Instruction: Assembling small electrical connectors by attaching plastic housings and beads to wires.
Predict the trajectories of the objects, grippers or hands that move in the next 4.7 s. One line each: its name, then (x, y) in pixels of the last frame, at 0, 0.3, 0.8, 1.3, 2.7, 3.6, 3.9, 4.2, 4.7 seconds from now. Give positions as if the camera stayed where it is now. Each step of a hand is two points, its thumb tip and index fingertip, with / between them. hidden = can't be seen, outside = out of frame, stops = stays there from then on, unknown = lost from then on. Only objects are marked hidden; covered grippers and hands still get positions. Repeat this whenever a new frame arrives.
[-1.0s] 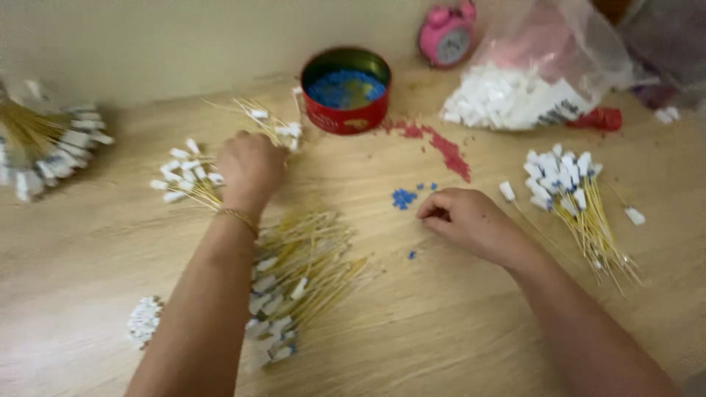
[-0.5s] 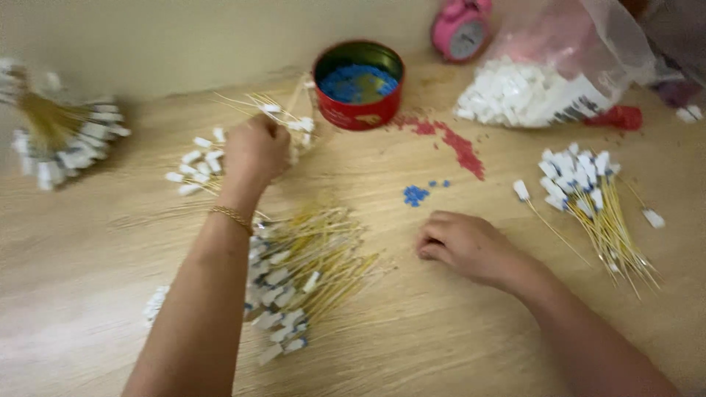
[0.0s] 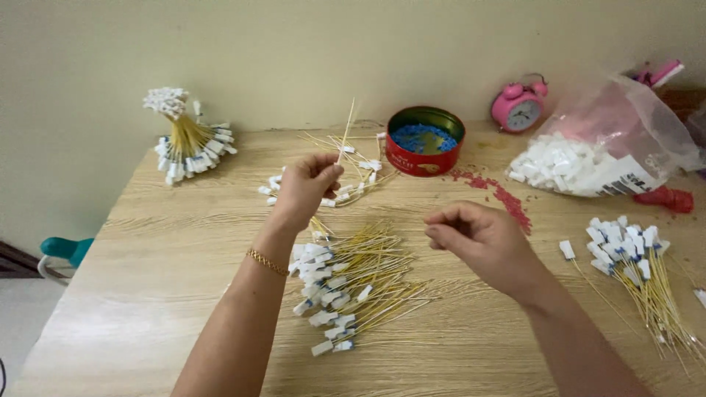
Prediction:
yellow wire with white connector: (345, 138) (333, 144) (352, 160) (357, 162) hidden hidden hidden hidden hidden
yellow wire with white connector: hidden hidden hidden hidden hidden (361, 185) (374, 146) (379, 152) (384, 169)
left hand: (337, 165)/(340, 163) (341, 197)/(345, 184) (352, 215)/(351, 208) (360, 217)/(359, 205) (322, 226)/(316, 217) (349, 203)/(343, 199) (355, 177)/(344, 170) (358, 203)/(356, 190) (361, 224)/(363, 215)
right hand: (435, 233)/(428, 228) (364, 220)/(356, 210) (360, 206)/(356, 201) (363, 205)/(356, 199) (494, 232)/(496, 231) (492, 227)/(496, 219) (495, 226)/(496, 217) (457, 211)/(453, 204) (364, 212)/(359, 205)

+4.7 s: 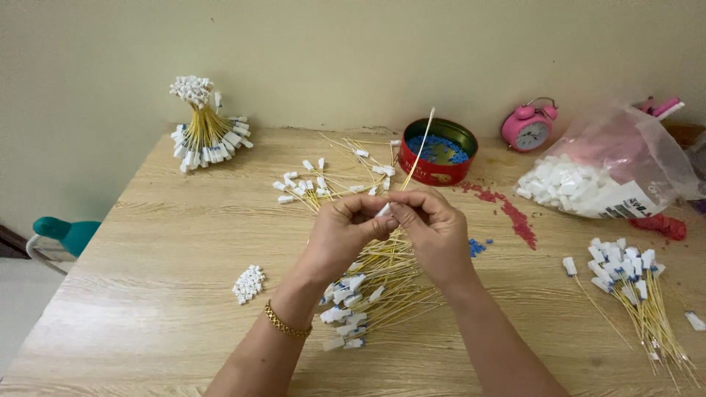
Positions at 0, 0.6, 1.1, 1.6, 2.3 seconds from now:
yellow wire with white connector: (413, 168) (402, 181) (372, 245) stops
small blue bead: (489, 241) (489, 241) (486, 238) (483, 235) (486, 225)
left hand: (391, 217)/(392, 210) (384, 210)/(388, 202) (344, 247)/(347, 239) (346, 200)/(338, 200) (353, 176)/(345, 175)
right hand: (396, 205)/(390, 199) (392, 218)/(379, 200) (456, 190)/(454, 171) (497, 241)/(492, 234) (488, 224)/(489, 225)

